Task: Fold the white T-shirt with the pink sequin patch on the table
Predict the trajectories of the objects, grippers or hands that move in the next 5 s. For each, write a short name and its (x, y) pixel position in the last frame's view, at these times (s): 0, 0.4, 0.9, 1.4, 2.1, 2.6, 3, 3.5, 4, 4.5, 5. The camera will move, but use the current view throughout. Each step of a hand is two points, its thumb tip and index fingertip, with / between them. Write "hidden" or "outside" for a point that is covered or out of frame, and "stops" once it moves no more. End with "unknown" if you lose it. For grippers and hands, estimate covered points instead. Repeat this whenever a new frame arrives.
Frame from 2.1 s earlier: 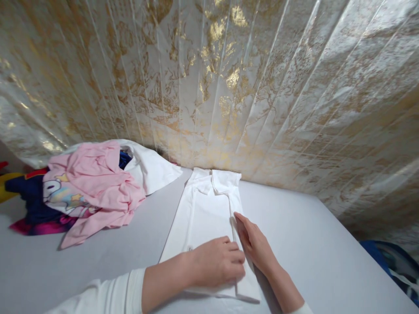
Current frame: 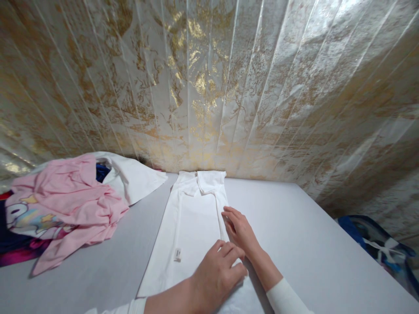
left hand: (245, 271)/(244, 274) (244, 271)/(245, 272) (245, 275)/(244, 273) (244, 273)/(244, 274) (249, 274)/(246, 275) (245, 287)/(246, 285) (247, 283)/(244, 284) (250, 285)/(246, 287) (255, 292)/(245, 291) (232, 291)/(232, 283) (232, 274)/(233, 273)
right hand: (230, 222)/(221, 215) (230, 222)/(221, 215) (229, 221)/(221, 214) (229, 220)/(221, 213) (227, 217)/(220, 211) (226, 196)/(226, 197) (226, 186)/(228, 184) (223, 182)/(225, 178) (222, 180)/(224, 177) (238, 224)/(235, 220) (247, 285)/(238, 280)

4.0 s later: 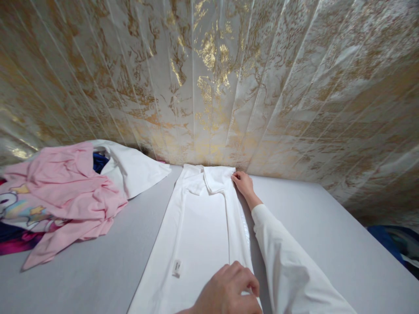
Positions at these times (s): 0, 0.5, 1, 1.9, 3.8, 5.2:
white T-shirt: (201, 238) (200, 237) (199, 235) (203, 244) (200, 226) (202, 250)
left hand: outside outside/(238, 306) (238, 295)/(240, 295) outside (235, 287)/(247, 284) (227, 276)/(241, 256)
right hand: (231, 176)/(233, 172) (248, 231)/(244, 225) (256, 306)/(246, 300) (267, 307)/(254, 304) (232, 185)/(226, 185) (228, 203)/(225, 190)

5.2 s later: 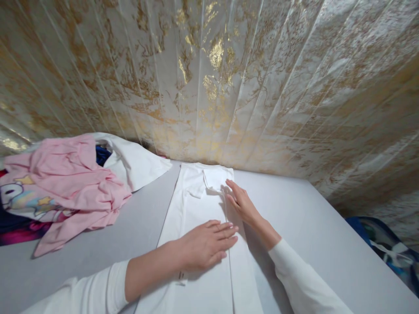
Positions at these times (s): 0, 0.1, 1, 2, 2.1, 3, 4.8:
white T-shirt: (204, 237) (204, 241) (204, 225) (205, 224) (206, 225) (205, 224) (207, 215)
left hand: (229, 257)/(240, 241) (224, 240)/(233, 228) (216, 192)/(224, 187) (216, 192)/(224, 188) (218, 195)/(228, 191) (224, 200)/(231, 194) (241, 245)/(241, 244)
right hand: (227, 196)/(225, 184) (232, 217)/(224, 206) (253, 252)/(241, 244) (258, 254)/(253, 257) (258, 255)/(251, 254) (258, 254)/(256, 257) unknown

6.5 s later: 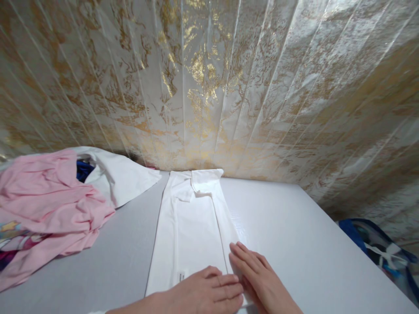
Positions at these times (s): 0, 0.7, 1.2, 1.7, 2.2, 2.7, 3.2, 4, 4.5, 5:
white T-shirt: (195, 241) (194, 234) (190, 241) (190, 225) (192, 221) (194, 220) (193, 220) (187, 219) stops
right hand: (252, 275)/(232, 254) (219, 231)/(214, 213) (214, 250)/(211, 226) (205, 213)/(196, 213) (211, 198)/(206, 195) (216, 184)/(212, 184) (215, 187)/(208, 179) (205, 213)/(203, 196) (205, 215)/(202, 197) (205, 218)/(201, 197)

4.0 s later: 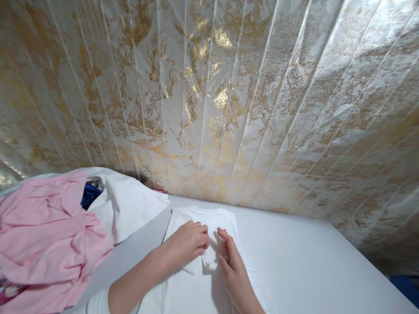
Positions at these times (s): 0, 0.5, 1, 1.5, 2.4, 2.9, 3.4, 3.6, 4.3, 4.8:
left hand: (204, 248)/(204, 251) (201, 240)/(202, 243) (199, 235)/(198, 241) (204, 247)/(212, 250) (212, 311)/(218, 260) (211, 298)/(213, 287) (189, 230)/(196, 230) (192, 225)/(199, 227) (207, 235)/(211, 243) (196, 227)/(199, 233)
right hand: (220, 257)/(218, 234) (219, 259)/(217, 234) (219, 264)/(215, 234) (210, 280)/(212, 232) (230, 265)/(223, 228) (205, 245)/(199, 226) (220, 228)/(215, 213) (221, 234)/(213, 215) (230, 274)/(222, 276) (231, 277)/(227, 280)

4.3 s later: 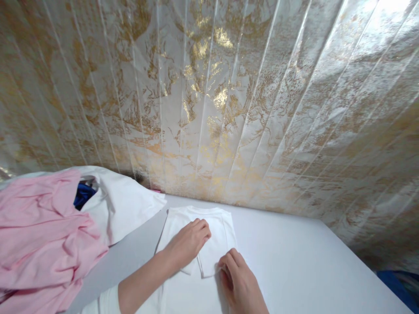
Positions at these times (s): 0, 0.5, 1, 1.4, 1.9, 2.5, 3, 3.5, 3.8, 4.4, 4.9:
left hand: (205, 235)/(209, 242) (194, 227)/(196, 233) (200, 249)/(203, 249) (198, 244)/(202, 249) (197, 237)/(199, 244) (207, 261)/(214, 235) (204, 252)/(204, 231) (206, 256)/(211, 232) (194, 229)/(192, 211) (194, 228)/(197, 213) (194, 238)/(196, 220)
right hand: (228, 273)/(220, 275) (229, 276)/(224, 279) (229, 275)/(224, 277) (229, 275)/(226, 277) (228, 276)/(225, 279) (227, 242)/(213, 236) (222, 228)/(219, 214) (220, 226)/(223, 213) (212, 230)/(213, 215) (211, 233)/(211, 217) (207, 234)/(209, 218)

